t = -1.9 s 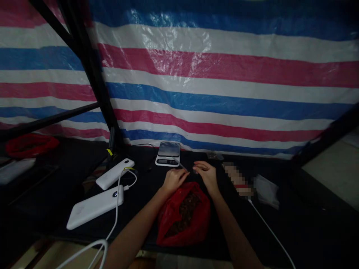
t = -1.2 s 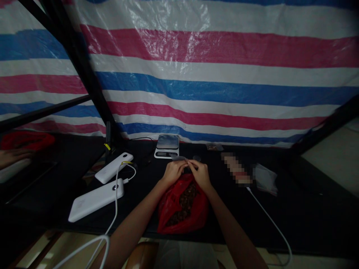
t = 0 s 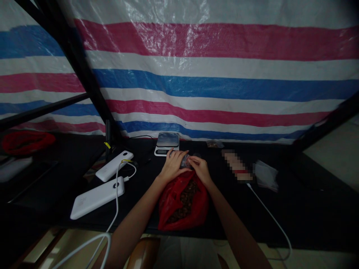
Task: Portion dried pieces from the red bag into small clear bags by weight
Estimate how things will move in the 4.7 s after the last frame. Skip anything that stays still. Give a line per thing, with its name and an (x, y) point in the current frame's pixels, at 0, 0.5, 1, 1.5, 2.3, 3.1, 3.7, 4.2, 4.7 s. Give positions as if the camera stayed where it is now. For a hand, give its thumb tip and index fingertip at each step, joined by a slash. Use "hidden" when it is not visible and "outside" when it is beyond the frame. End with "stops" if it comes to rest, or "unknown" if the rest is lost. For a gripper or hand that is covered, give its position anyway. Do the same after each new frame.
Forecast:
small clear zip bag: (184, 161) (184, 161) (183, 161) (183, 159) (177, 154) (167, 139) stops
small clear plastic cup: (197, 155) hidden hidden hidden (196, 157) (195, 158) (196, 171) (196, 163) (190, 167)
red plastic bag of dried pieces: (183, 202) (183, 202) (183, 202) (183, 202) (183, 202) (183, 202) (189, 180) (185, 167) (188, 173)
left hand: (191, 169)/(188, 152) (189, 166)/(188, 152) (187, 166)/(188, 154) (187, 164)/(185, 152) (180, 157)/(179, 151) (163, 176)/(168, 163) (179, 160)/(180, 162) (166, 150)/(172, 155) (168, 155)/(177, 159)
right hand: (189, 160)/(186, 159) (186, 162)/(186, 162) (184, 164)/(184, 164) (187, 160)/(186, 159) (196, 160)/(200, 150) (197, 161)/(196, 152) (197, 175)/(196, 165) (200, 165)/(192, 160) (193, 170)/(185, 165)

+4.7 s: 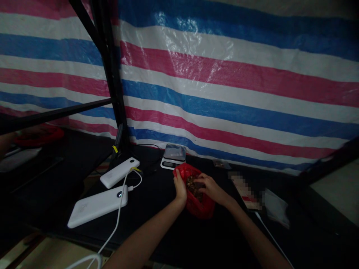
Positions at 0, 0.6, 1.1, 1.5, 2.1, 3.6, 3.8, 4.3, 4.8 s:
small clear zip bag: (175, 152) (175, 152) (175, 152) (179, 152) (179, 152) (183, 152) (184, 154) (188, 158) (192, 158)
small clear plastic cup: (199, 185) (196, 188) (201, 180) (203, 180) (202, 179) (206, 174) (205, 172) (211, 176) (211, 176)
red plastic bag of dried pieces: (195, 191) (194, 193) (193, 200) stops
left hand: (177, 169)/(185, 174) (178, 170)/(188, 174) (171, 176)/(171, 167) (181, 158)/(180, 145) (182, 157)/(181, 149) (191, 157)/(190, 148) (190, 160)/(189, 151) (195, 164)/(195, 155) (196, 163)/(200, 157)
right hand: (201, 189)/(193, 182) (197, 192)/(192, 183) (201, 185)/(200, 175) (204, 185)/(202, 176) (203, 185)/(201, 175) (209, 178)/(204, 170) (208, 176)/(205, 168) (214, 169)/(210, 158) (192, 161)/(192, 161)

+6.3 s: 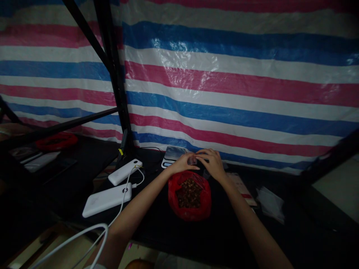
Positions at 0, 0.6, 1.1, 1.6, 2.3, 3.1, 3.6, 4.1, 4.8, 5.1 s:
small clear zip bag: (192, 161) (181, 151) (175, 154) (175, 154) (175, 154) (175, 154) (178, 153) (181, 152) (186, 156) (181, 158)
small clear plastic cup: (206, 174) (206, 174) (206, 173) (196, 187) (188, 191) (192, 184) (196, 178) (198, 174) (191, 153) (191, 156)
red plastic bag of dried pieces: (190, 196) (190, 196) (190, 196) (190, 197) (189, 197) (185, 199) stops
left hand: (200, 170)/(199, 158) (186, 156)/(183, 145) (174, 166)/(172, 169) (182, 180)/(184, 180) (177, 178)/(182, 177) (171, 181)/(171, 176) (181, 154)/(180, 145) (187, 155)/(187, 147) (191, 160)/(192, 157) (187, 157)/(189, 151)
right hand: (199, 156)/(196, 157) (210, 180)/(212, 170) (206, 174)/(207, 170) (200, 192)/(194, 185) (192, 195)/(184, 190) (193, 188)/(191, 179) (197, 182)/(197, 175) (200, 177)/(200, 171) (195, 154)/(190, 151) (194, 161)/(189, 156)

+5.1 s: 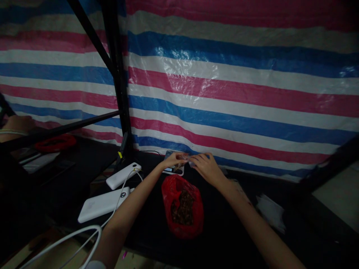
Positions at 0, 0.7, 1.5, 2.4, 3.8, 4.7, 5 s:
small clear zip bag: (181, 162) (177, 157) (173, 158) (173, 158) (181, 159) (181, 161) (180, 162)
small clear plastic cup: (191, 161) (194, 198) (191, 206) (198, 192) (190, 157) stops
left hand: (187, 162)/(189, 156) (182, 154)/(178, 152) (183, 206)/(183, 218) (168, 166)/(166, 165) (185, 160)/(184, 154) (187, 160)/(187, 156) (188, 161)/(188, 159)
right hand: (194, 166)/(189, 161) (196, 201)/(191, 196) (197, 212)/(189, 207) (202, 195)/(199, 186) (193, 157)/(192, 154) (189, 157)/(187, 152) (189, 157)/(186, 152)

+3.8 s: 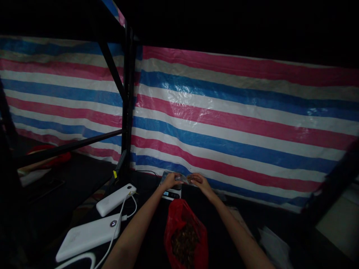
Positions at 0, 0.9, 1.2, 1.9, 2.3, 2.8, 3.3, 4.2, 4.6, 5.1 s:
small clear zip bag: (178, 181) (179, 183) (179, 184) (177, 181) (176, 180) (172, 179) (172, 179) (172, 180) (169, 180) (169, 200)
small clear plastic cup: (189, 179) (188, 176) (188, 177) (193, 177) (197, 195) (194, 198) stops
left hand: (183, 183)/(182, 176) (186, 183)/(186, 179) (186, 184)/(186, 181) (183, 180)/(183, 175) (181, 185)/(180, 174) (152, 178)/(155, 179) (157, 181)/(160, 183) (158, 181)/(160, 185) (163, 183)/(164, 180) (168, 192)/(169, 194)
right hand: (191, 180)/(191, 176) (188, 180)/(185, 174) (188, 180)/(184, 174) (193, 179)/(191, 171) (198, 198)/(199, 190) (195, 200)/(196, 194) (195, 202)/(198, 192) (178, 184)/(178, 183) (176, 184)/(174, 183) (178, 194)/(177, 193)

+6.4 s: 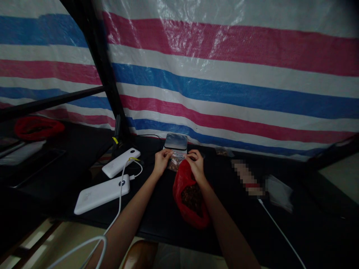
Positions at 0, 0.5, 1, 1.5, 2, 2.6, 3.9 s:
small clear zip bag: (177, 161) (177, 162) (177, 164) (177, 165) (176, 169) (174, 167) (225, 159)
left hand: (174, 152)/(173, 153) (177, 155)/(176, 155) (176, 155)/(177, 156) (179, 157)/(179, 158) (179, 159)/(179, 161) (177, 159)/(177, 162) (168, 151)/(169, 158)
right hand: (186, 156)/(189, 153) (185, 156)/(188, 151) (184, 156)/(190, 154) (183, 157)/(187, 155) (182, 159)/(185, 157) (179, 161)/(182, 159) (285, 202)/(278, 197)

